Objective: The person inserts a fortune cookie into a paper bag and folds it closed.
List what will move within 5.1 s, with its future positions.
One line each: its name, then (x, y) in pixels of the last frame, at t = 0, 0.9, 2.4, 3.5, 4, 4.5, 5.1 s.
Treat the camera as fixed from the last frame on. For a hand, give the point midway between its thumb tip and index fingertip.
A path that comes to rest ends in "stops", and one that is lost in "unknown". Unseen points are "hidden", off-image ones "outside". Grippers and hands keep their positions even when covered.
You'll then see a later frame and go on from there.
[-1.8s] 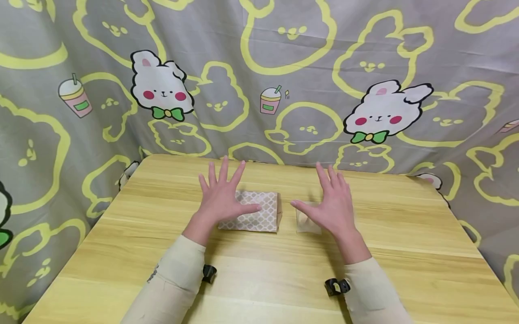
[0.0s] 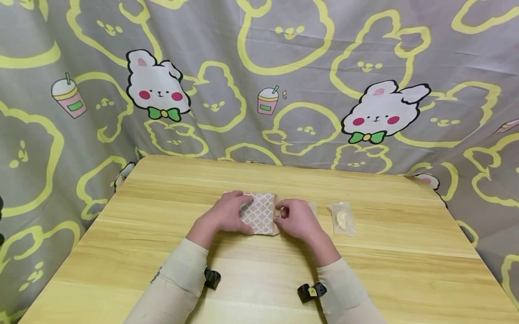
right hand: (275, 215) (266, 223) (266, 218) (262, 224) (261, 211) (268, 210) (301, 214)

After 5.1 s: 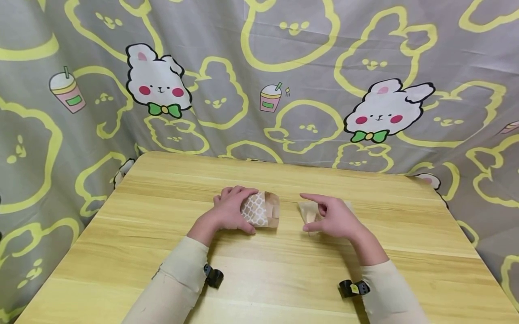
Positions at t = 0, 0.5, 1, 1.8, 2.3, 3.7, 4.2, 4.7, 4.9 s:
fortune cookie in clear wrapper: (311, 215) (312, 216) (315, 215) (315, 214) (315, 214) (295, 210) (284, 212) (280, 211) (280, 211)
right hand: (302, 213) (306, 215) (316, 214) (320, 217) (321, 218) (299, 214) (290, 215) (285, 211) (285, 211)

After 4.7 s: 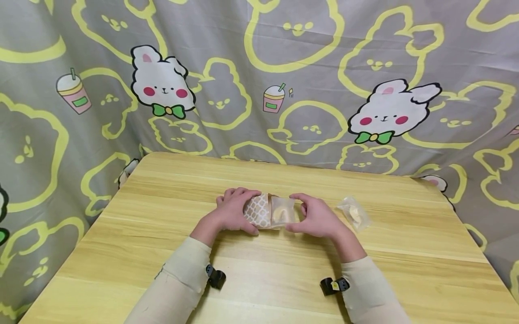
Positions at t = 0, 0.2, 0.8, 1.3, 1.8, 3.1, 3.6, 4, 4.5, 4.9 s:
right hand: (288, 212) (288, 212) (279, 213) (288, 214) (282, 216) (273, 214) (270, 214) (278, 212) (312, 211) (335, 212)

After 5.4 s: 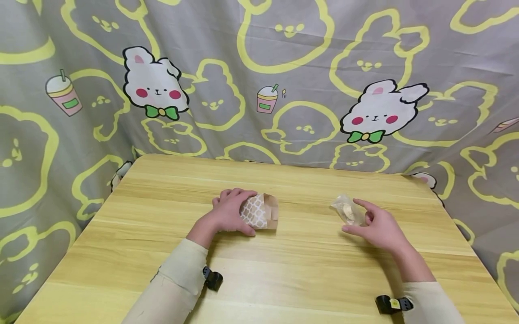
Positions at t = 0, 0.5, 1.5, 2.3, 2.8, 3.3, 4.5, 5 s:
fortune cookie in clear wrapper: (348, 212) (348, 213) (344, 214) (343, 214) (342, 216) (341, 213) (304, 209) (286, 213)
right hand: (350, 215) (353, 222) (355, 215) (350, 218) (349, 220) (347, 217) (310, 213) (293, 216)

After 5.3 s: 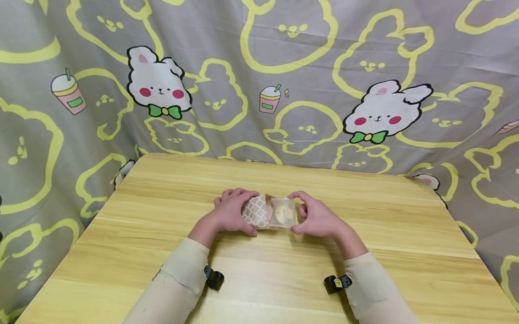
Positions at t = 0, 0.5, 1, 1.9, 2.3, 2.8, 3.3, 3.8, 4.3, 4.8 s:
patterned brown paper bag: (251, 212) (252, 212) (252, 213) (252, 213) (252, 212) (253, 212) (253, 212) (254, 212) (255, 213) (254, 223)
fortune cookie in clear wrapper: (283, 212) (280, 212) (277, 213) (275, 214) (272, 212) (271, 211) (271, 211) (273, 210) (273, 210) hidden
right hand: (291, 216) (286, 215) (281, 215) (285, 217) (280, 215) (274, 215) (274, 214) (272, 215) (272, 213) (286, 207)

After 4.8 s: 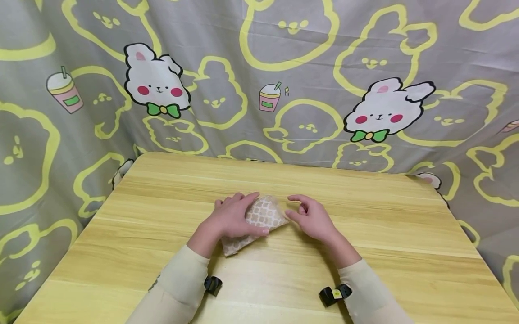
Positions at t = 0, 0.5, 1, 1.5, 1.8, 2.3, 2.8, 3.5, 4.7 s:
patterned brown paper bag: (254, 223) (260, 236) (268, 223) (277, 207) (277, 206) (280, 208) stops
left hand: (263, 211) (262, 206) (268, 196) (273, 194) (272, 196) (274, 201) (278, 200) stops
right hand: (286, 206) (293, 209) (296, 200) (301, 190) (301, 193) (291, 203) stops

